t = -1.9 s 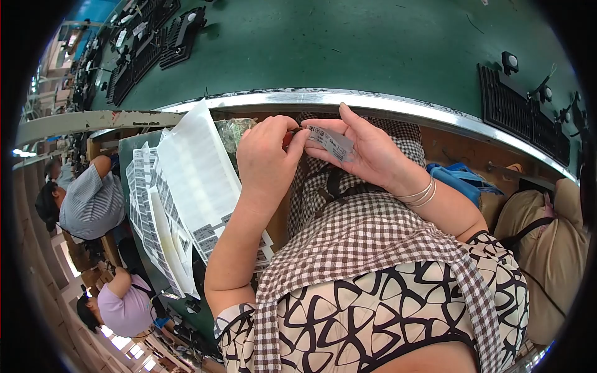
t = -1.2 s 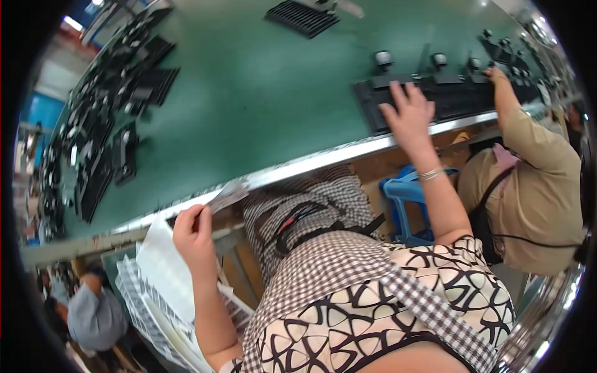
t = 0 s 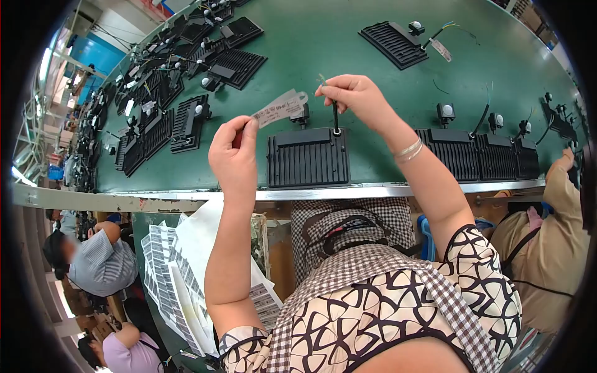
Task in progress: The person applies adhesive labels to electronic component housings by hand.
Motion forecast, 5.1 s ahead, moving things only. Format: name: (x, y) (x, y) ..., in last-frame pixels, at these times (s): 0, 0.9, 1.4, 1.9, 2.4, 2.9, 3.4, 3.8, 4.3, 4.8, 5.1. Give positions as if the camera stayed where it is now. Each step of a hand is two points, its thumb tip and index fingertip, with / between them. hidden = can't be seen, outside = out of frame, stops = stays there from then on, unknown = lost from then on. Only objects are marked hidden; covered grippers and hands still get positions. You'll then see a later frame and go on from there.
black floodlight with sensor: (308, 159) (308, 159) (308, 159) (308, 159) (308, 159) (295, 141) (209, 116) (183, 121) hidden hidden hidden
silver printed label: (280, 109) (316, 102) (315, 116) (308, 116) (311, 111) (302, 94) (208, 80) (174, 89) hidden hidden hidden
red-handled tweezers: (239, 138) (281, 118) (281, 128) (277, 130) (261, 154) (245, 179) (231, 204) (219, 248) (208, 302) (214, 302) (212, 301)
left hand: (253, 120)/(251, 120) (295, 108)/(292, 108) (294, 119)/(290, 118) (289, 121)/(286, 120) (278, 114)/(275, 114) (302, 168)/(285, 136) (242, 197)/(227, 180) (214, 251)/(219, 246) (208, 303)/(207, 304) (214, 302)/(212, 304) (213, 301)/(210, 303)
right hand: (323, 88)/(318, 94) (328, 112)/(326, 111) (329, 124)/(331, 101) (309, 119)/(307, 115) (327, 107)/(327, 110) (307, 180)/(303, 145) (213, 133)/(210, 114) (198, 124)/(196, 120) (249, 288)/(230, 286) (239, 302)/(219, 296) (239, 302)/(220, 296)

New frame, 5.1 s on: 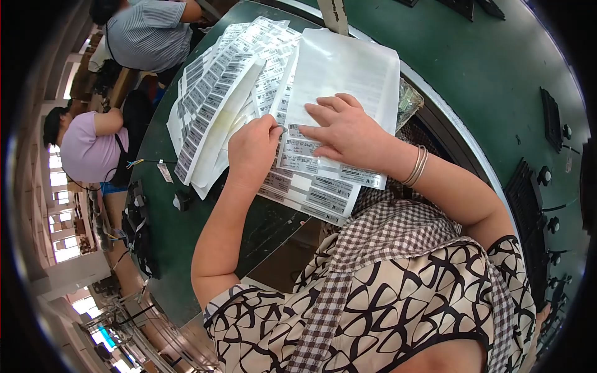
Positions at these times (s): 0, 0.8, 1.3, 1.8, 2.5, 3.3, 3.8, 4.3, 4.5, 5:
black floodlight with sensor: (522, 191) (522, 191) (522, 191) (522, 191) (522, 191) (522, 191) (522, 191) (522, 191) (523, 196) (490, 130)
silver printed label: (300, 132) (406, 120) (501, 121) (525, 131) (482, 170) (474, 162) (474, 162) (484, 144) (492, 132) (513, 100)
red-handled tweezers: (277, 128) (325, 265) (463, 97) (493, 93) (477, 158) (457, 134) (457, 133) (454, 122) (461, 112) (479, 77)
left hand: (278, 129)/(271, 129) (364, 287)/(350, 260) (464, 104)/(457, 97) (493, 101)/(494, 97) (474, 165)/(476, 157) (465, 141)/(459, 130) (464, 140)/(458, 131) (466, 129)/(463, 124) (473, 117)/(470, 114) (492, 83)/(488, 81)
right hand: (318, 153)/(303, 129) (306, 105)/(310, 102) (497, 137)/(460, 125) (500, 159)/(463, 146) (497, 148)/(467, 131) (490, 152)/(466, 137) (491, 153)/(463, 138) (518, 172)/(504, 151) (523, 195)/(535, 189) (515, 143)/(513, 136)

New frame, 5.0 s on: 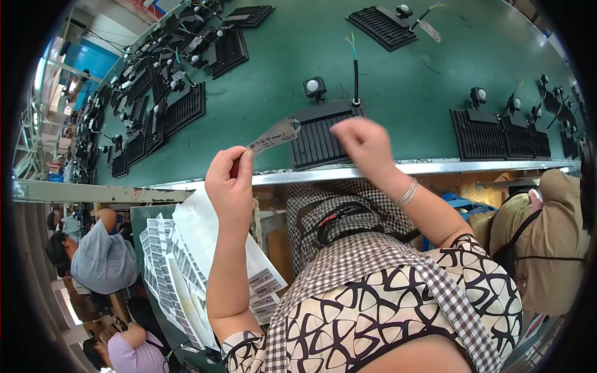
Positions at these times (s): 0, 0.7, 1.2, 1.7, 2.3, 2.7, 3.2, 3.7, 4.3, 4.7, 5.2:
black floodlight with sensor: (326, 135) (333, 137) (333, 137) (333, 137) (333, 137) (333, 137) (333, 137) (316, 120) (226, 97) stops
black floodlight with sensor: (479, 135) (479, 135) (479, 135) (479, 135) (479, 135) (479, 135) (479, 135) (479, 135) (479, 135) (469, 144) (340, 134)
black floodlight with sensor: (518, 139) (518, 139) (518, 139) (518, 139) (518, 139) (518, 139) (518, 139) (518, 139) (518, 139) (512, 139) (414, 120)
black floodlight with sensor: (540, 143) (540, 143) (540, 143) (540, 143) (540, 143) (540, 143) (540, 143) (540, 143) (541, 142) (538, 142) (473, 113)
silver printed label: (274, 136) (301, 70) (321, 64) (339, 86) (333, 88) (329, 88) (326, 87) (315, 75) (276, 66) (253, 61) (228, 58)
red-handled tweezers: (235, 168) (264, 99) (287, 86) (310, 96) hidden hidden hidden hidden (257, 131) (266, 145) (209, 213)
left hand: (249, 152)/(247, 154) (279, 82)/(279, 84) (304, 70)/(304, 74) (323, 88)/(321, 92) (313, 92)/(309, 95) (311, 91)/(308, 94) (307, 86)/(303, 90) (325, 144)/(316, 113) (265, 128)/(260, 115) (277, 139)/(273, 129) (207, 215)/(209, 207)
right hand: (340, 133)/(336, 126) (343, 55)/(336, 60) (348, 62)/(340, 63) (356, 92)/(351, 87) (335, 92)/(328, 82) (338, 85)/(334, 83) (347, 78)/(345, 80) (362, 108)/(362, 96) (522, 125)/(541, 136) (523, 124)/(536, 134) (440, 114)/(460, 103)

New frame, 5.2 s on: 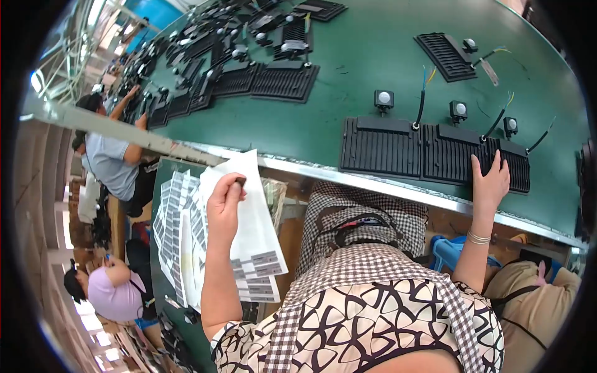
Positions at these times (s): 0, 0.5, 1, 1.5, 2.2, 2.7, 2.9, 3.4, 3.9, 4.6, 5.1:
silver printed label: hidden (252, 250) (252, 250) (249, 251) (263, 256) (256, 333) (254, 230) (338, 198) (334, 209) stops
red-handled tweezers: (240, 184) (214, 250) (216, 266) (216, 267) (218, 269) (184, 297) (181, 260) (239, 239) (295, 217) (293, 214) (293, 212)
left hand: (237, 185)/(242, 178) (213, 253)/(211, 252) (216, 268)/(213, 268) (216, 268)/(213, 268) (222, 268)/(216, 272) (194, 291)/(185, 290) (188, 254)/(180, 256) (316, 261)/(310, 258) (305, 218)/(294, 214) (302, 214)/(293, 211) (304, 212)/(297, 210)
right hand: (477, 157)/(499, 152) (250, 265)/(237, 257) (241, 276)/(222, 266) (242, 277)/(223, 265) (225, 267)/(226, 255) (213, 236)/(217, 233) (290, 174)/(279, 177) (346, 177)/(310, 190) (343, 183)/(308, 196) (344, 188)/(309, 199) (342, 190)/(307, 204)

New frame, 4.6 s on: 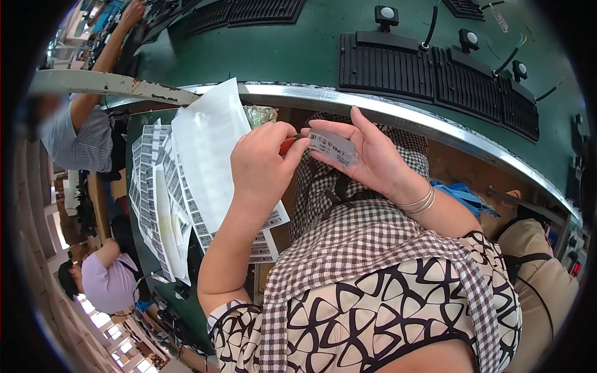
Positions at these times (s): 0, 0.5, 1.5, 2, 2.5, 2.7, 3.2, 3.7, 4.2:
silver printed label: (333, 147) (331, 146) (370, 42) outside outside outside outside outside (417, 18)
red-handled tweezers: (290, 143) (290, 141) (313, 51) outside outside outside outside outside (380, 15)
left hand: (302, 142)/(290, 138) (305, 139)/(295, 137) (333, 43)/(325, 47) outside outside outside outside outside (396, 13)/(391, 16)
right hand: (356, 107)/(309, 124) (353, 109)/(307, 129) outside outside (430, 1)/(419, 5) (434, 1)/(422, 3) outside/(421, 0) outside (432, 33)/(429, 23)

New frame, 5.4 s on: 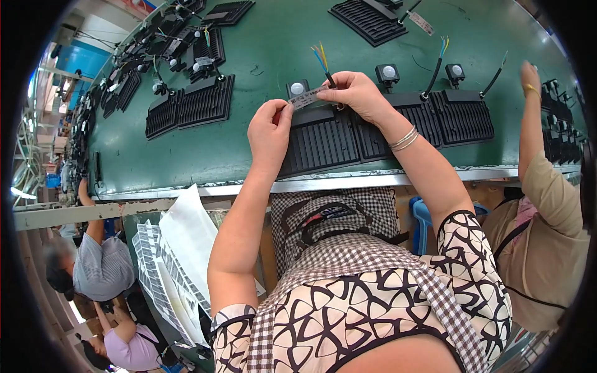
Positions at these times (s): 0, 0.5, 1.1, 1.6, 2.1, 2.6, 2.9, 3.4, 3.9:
black floodlight with sensor: (317, 140) (317, 140) (317, 140) (317, 140) (313, 138) (224, 89) (173, 100) (138, 156) hidden
silver printed label: (309, 97) (313, 88) (310, 92) (314, 87) (316, 91) (227, 52) (176, 71) hidden hidden
red-handled tweezers: (278, 117) (279, 110) (281, 103) (285, 92) hidden hidden hidden (157, 228) (205, 312)
left hand: (290, 107)/(287, 109) (252, 110)/(251, 116) (298, 107)/(285, 92) (300, 93)/(297, 97) (324, 180)/(318, 155) (230, 113)/(222, 98) (178, 123)/(165, 114) (155, 230)/(161, 225) (206, 312)/(203, 313)
right hand: (319, 95)/(321, 92) (330, 85)/(329, 86) (330, 86)/(328, 84) (334, 77)/(332, 78) (358, 118)/(366, 94) (243, 130)/(231, 103) (187, 136)/(179, 120) (192, 230)/(188, 225) (229, 310)/(211, 309)

